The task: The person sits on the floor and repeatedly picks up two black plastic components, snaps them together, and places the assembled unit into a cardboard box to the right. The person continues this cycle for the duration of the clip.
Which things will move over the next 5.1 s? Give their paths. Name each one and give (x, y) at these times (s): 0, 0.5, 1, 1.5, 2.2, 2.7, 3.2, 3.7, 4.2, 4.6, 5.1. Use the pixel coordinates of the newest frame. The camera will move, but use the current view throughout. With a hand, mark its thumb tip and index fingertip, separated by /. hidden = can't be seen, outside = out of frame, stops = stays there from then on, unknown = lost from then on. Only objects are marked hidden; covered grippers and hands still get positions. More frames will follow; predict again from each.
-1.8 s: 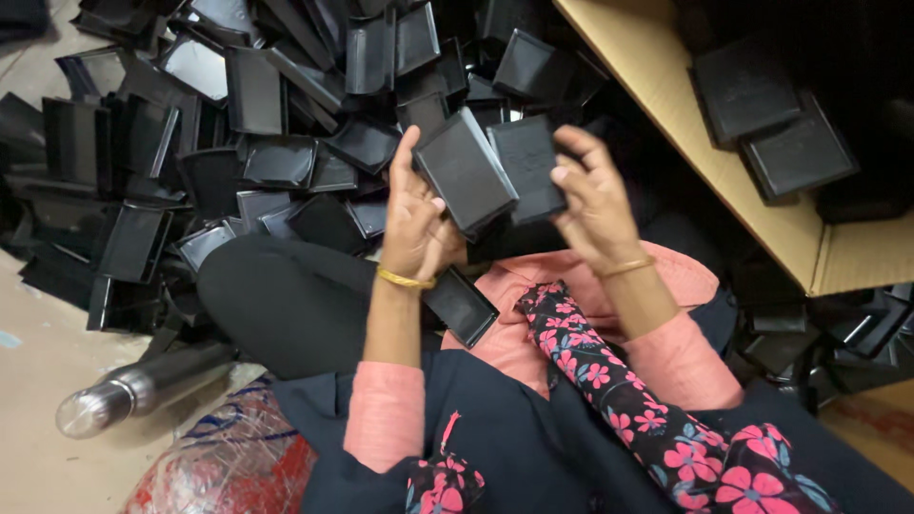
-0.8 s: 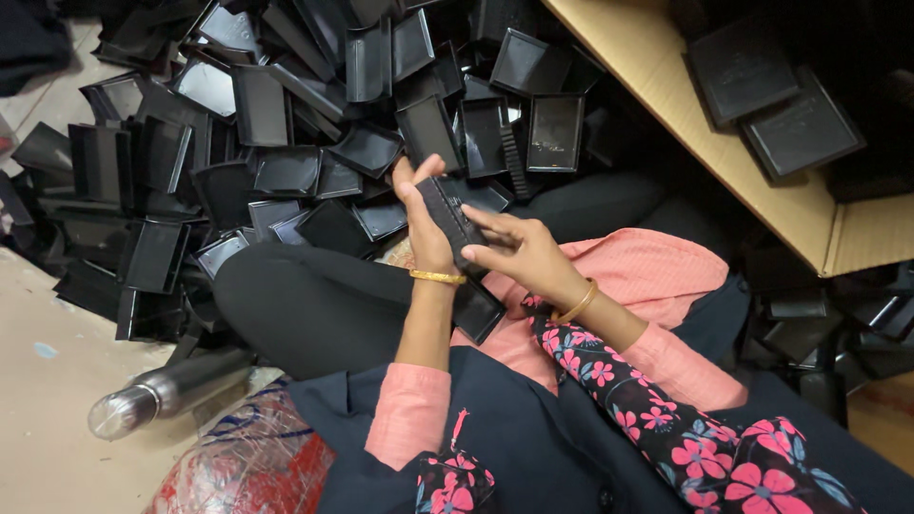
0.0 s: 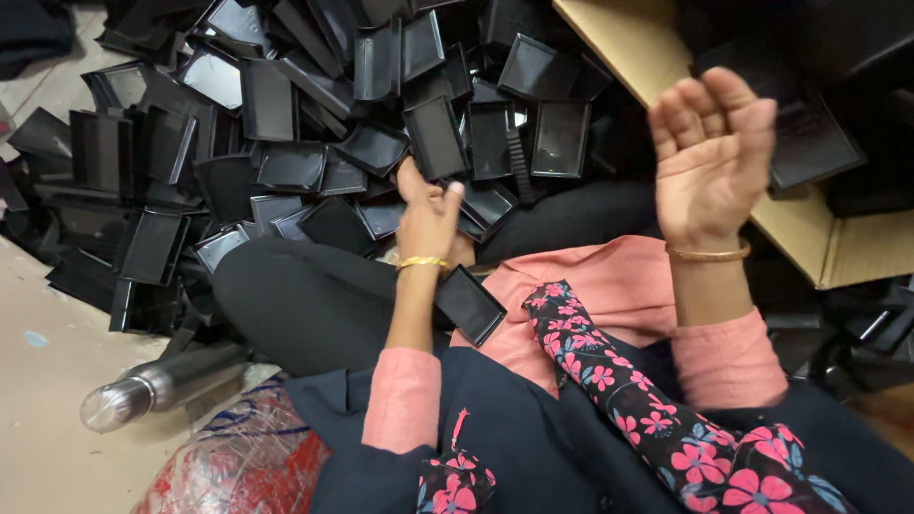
black plastic case tray: hidden (432, 209) (426, 206) (474, 225) (462, 249) hidden hidden hidden hidden hidden hidden
black ribbed plastic lid: hidden (546, 167) (543, 207) (490, 219) (467, 237) hidden hidden hidden hidden hidden hidden
black plastic case tray: hidden hidden hidden hidden hidden hidden (421, 206) (471, 220) (469, 250) (476, 234) hidden
black ribbed plastic lid: hidden hidden hidden (551, 158) (551, 158) (551, 158) (545, 179) (486, 214) (476, 239) (480, 225) hidden
black plastic case tray: (436, 138) (436, 138) (436, 138) (436, 138) (436, 138) (436, 138) (436, 138) (436, 138) (436, 138) (436, 138) (401, 136)
left hand: (456, 190)/(432, 189) (416, 204)/(392, 178) (358, 177)/(398, 159) (433, 182)/(462, 159) (400, 192)/(425, 213) (488, 233)/(496, 223) (387, 198)/(397, 163) (423, 183)/(451, 158) (430, 185)/(444, 202) (424, 173)/(433, 190) (386, 137)/(366, 116)
right hand: (726, 107)/(698, 95) (553, 171)/(568, 131) (537, 238)/(552, 184) (482, 253)/(496, 193) (487, 267)/(507, 255) (618, 146)/(624, 117) (543, 216)/(553, 163) (482, 258)/(495, 195) (492, 257)/(483, 247) (498, 240)/(508, 231) (524, 196)/(535, 171)

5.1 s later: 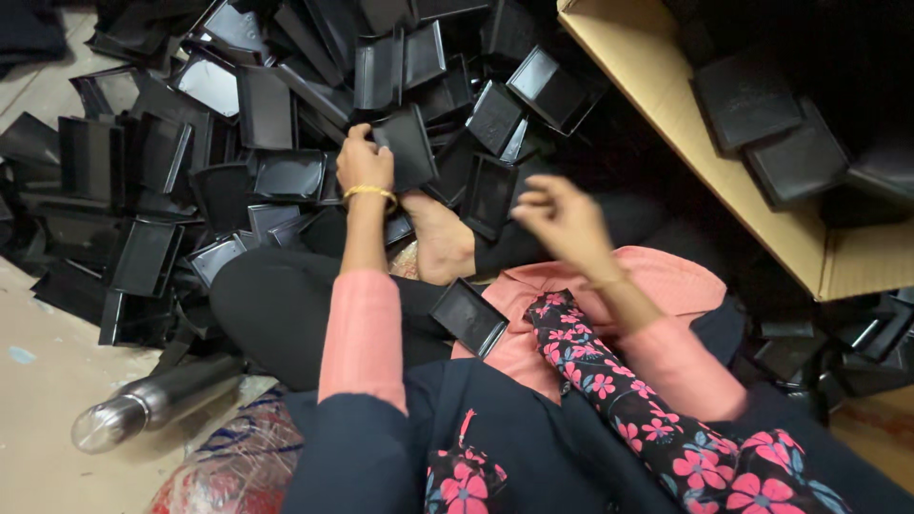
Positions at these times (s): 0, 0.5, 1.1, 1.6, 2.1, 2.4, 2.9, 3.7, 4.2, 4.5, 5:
black plastic case tray: (404, 147) (437, 208) (471, 247) (459, 263) (698, 91) hidden hidden hidden hidden hidden hidden
black ribbed plastic lid: (488, 196) (492, 215) (476, 227) (458, 236) (692, 74) hidden hidden hidden hidden hidden hidden
black plastic case tray: hidden hidden (398, 230) (398, 230) (398, 230) (398, 230) (398, 230) (409, 225) (405, 213) (376, 188) (437, 224)
black ribbed plastic lid: hidden hidden hidden (454, 167) (454, 167) (454, 167) (442, 170) (538, 202) (530, 205) (521, 191) (450, 213)
left hand: (384, 144)/(363, 122) (427, 199)/(415, 156) (419, 186)/(404, 150) (402, 192)/(413, 211) (356, 187)/(356, 191) (381, 208)/(356, 194) (467, 324)/(459, 316) (403, 242)/(392, 222) (390, 184)/(393, 170) (382, 198)/(340, 138) (380, 181)/(412, 149)
right hand: (524, 205)/(535, 180) (491, 251)/(515, 221) (464, 256)/(489, 187) (467, 263)/(463, 246) (633, 149)/(611, 149) (482, 184)/(473, 157) (471, 190)/(442, 145) (558, 173)/(548, 156) (524, 241)/(545, 192) (525, 230)/(536, 184) (462, 261)/(468, 199)

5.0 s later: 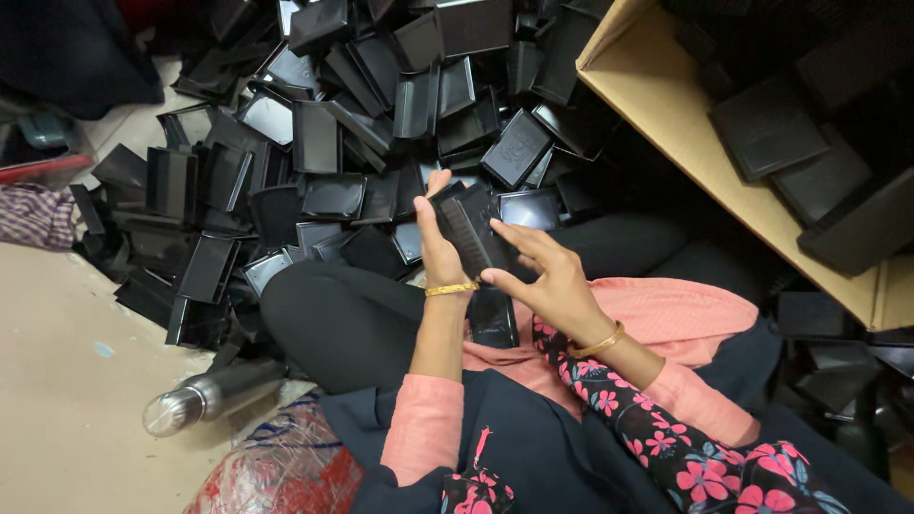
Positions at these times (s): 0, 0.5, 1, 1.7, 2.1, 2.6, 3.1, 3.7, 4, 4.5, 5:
black plastic case tray: (464, 238) (474, 267) (506, 239) hidden hidden hidden hidden hidden hidden hidden hidden
black ribbed plastic lid: (478, 231) (475, 254) (512, 226) hidden hidden hidden hidden hidden hidden hidden hidden
black plastic case tray: (491, 317) (491, 317) (491, 317) (432, 250) (502, 326) (448, 261) (419, 258) (493, 246) (508, 270) (513, 238) hidden
black ribbed plastic lid: hidden hidden hidden hidden (548, 216) (573, 218) (518, 309) (506, 242) (520, 263) (519, 230) hidden
left hand: (415, 202)/(445, 173) (428, 208)/(442, 221) (448, 206)/(442, 191) (422, 238)/(424, 205) (525, 332)/(512, 330) (462, 275)/(445, 273) (429, 217)/(433, 211) (481, 198)/(493, 188) (474, 208)/(485, 203) (450, 201)/(441, 185) (387, 212)/(376, 184)
right hand: (489, 277)/(495, 218) (497, 275)/(487, 257) (560, 227)/(563, 223) (523, 243)/(498, 211) (575, 229)/(554, 201) (585, 255)/(582, 191) (515, 321)/(505, 284) (505, 265)/(511, 219) (524, 258)/(500, 244) (544, 237)/(546, 221) (533, 168)/(498, 134)

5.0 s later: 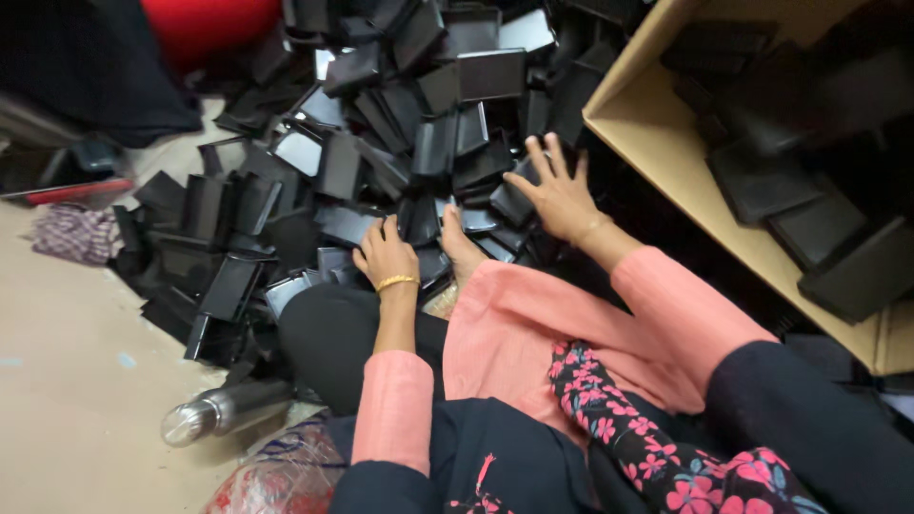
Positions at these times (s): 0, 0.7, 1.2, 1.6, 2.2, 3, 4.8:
black plastic case tray: hidden (513, 226) (478, 263) (492, 262) (491, 290) hidden hidden
black ribbed plastic lid: (520, 193) (537, 229) (492, 265) (505, 259) (497, 277) hidden hidden
black plastic case tray: hidden hidden hidden hidden (413, 221) (410, 218) (690, 166)
black ribbed plastic lid: hidden hidden hidden hidden hidden (546, 140) (700, 156)
left hand: (401, 241)/(392, 215) (500, 244)/(494, 220) (458, 244)/(452, 210) (462, 233)/(487, 215) (470, 239)/(460, 258) (425, 242)/(418, 228) (444, 237)/(447, 237)
right hand: (542, 205)/(509, 172) (531, 256)/(525, 237) (501, 309)/(507, 255) (503, 294)/(522, 247) (514, 307)/(512, 273) (522, 189)/(528, 130) (679, 219)/(674, 207)

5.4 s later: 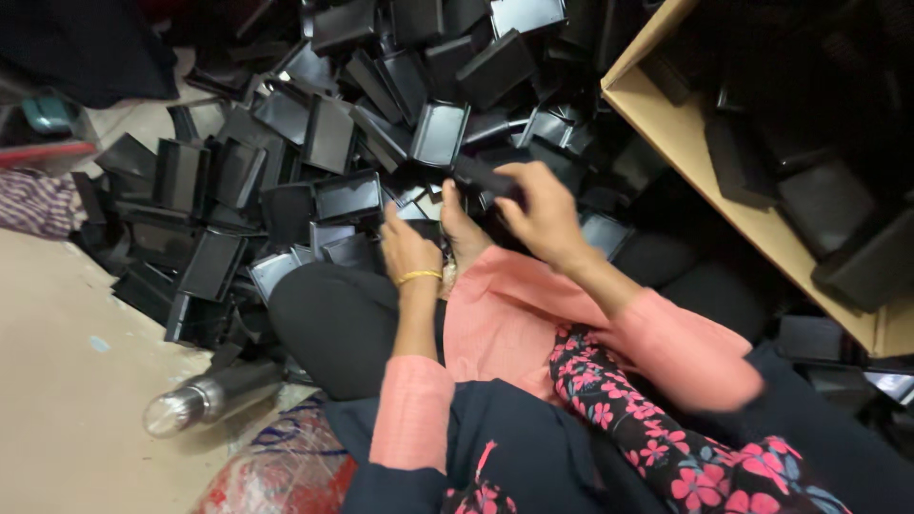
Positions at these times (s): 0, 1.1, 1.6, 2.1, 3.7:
black plastic case tray: (420, 233) (481, 255) (495, 265) hidden hidden
black ribbed plastic lid: (486, 178) (492, 251) (499, 254) hidden hidden
black plastic case tray: (348, 196) (348, 196) (348, 196) (346, 203) (454, 251)
left hand: (420, 239)/(390, 206) (457, 208)/(453, 181) (461, 210)/(455, 207) (368, 193)/(365, 188) (429, 227)/(432, 250)
right hand: (506, 208)/(510, 168) (502, 267)/(498, 228) (518, 269)/(518, 251) (584, 193)/(578, 186) (484, 251)/(476, 254)

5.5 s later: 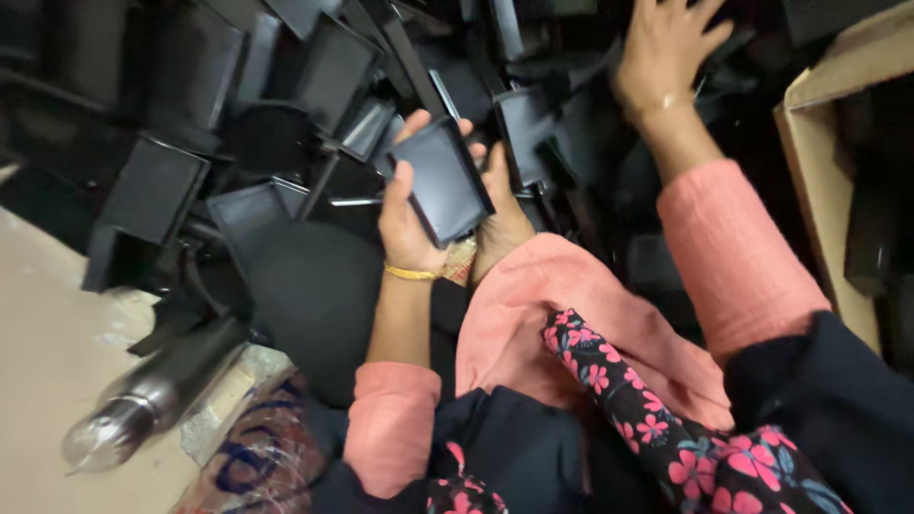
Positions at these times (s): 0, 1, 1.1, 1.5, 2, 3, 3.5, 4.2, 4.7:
black plastic case tray: (441, 180) (466, 213) (465, 214) (451, 219) (463, 224) (546, 247) (578, 275) hidden hidden
black plastic case half: hidden (568, 208) (565, 220) (577, 230) (577, 230) hidden hidden hidden hidden
black ribbed plastic lid: hidden hidden hidden hidden hidden (566, 243) (592, 262) hidden hidden
left hand: (398, 169)/(423, 115) (399, 171)/(450, 159) (401, 170)/(450, 159) (390, 183)/(435, 168) (402, 188)/(448, 171) (505, 183)/(550, 153) (566, 193)/(548, 194) (715, 377)/(713, 368) unknown

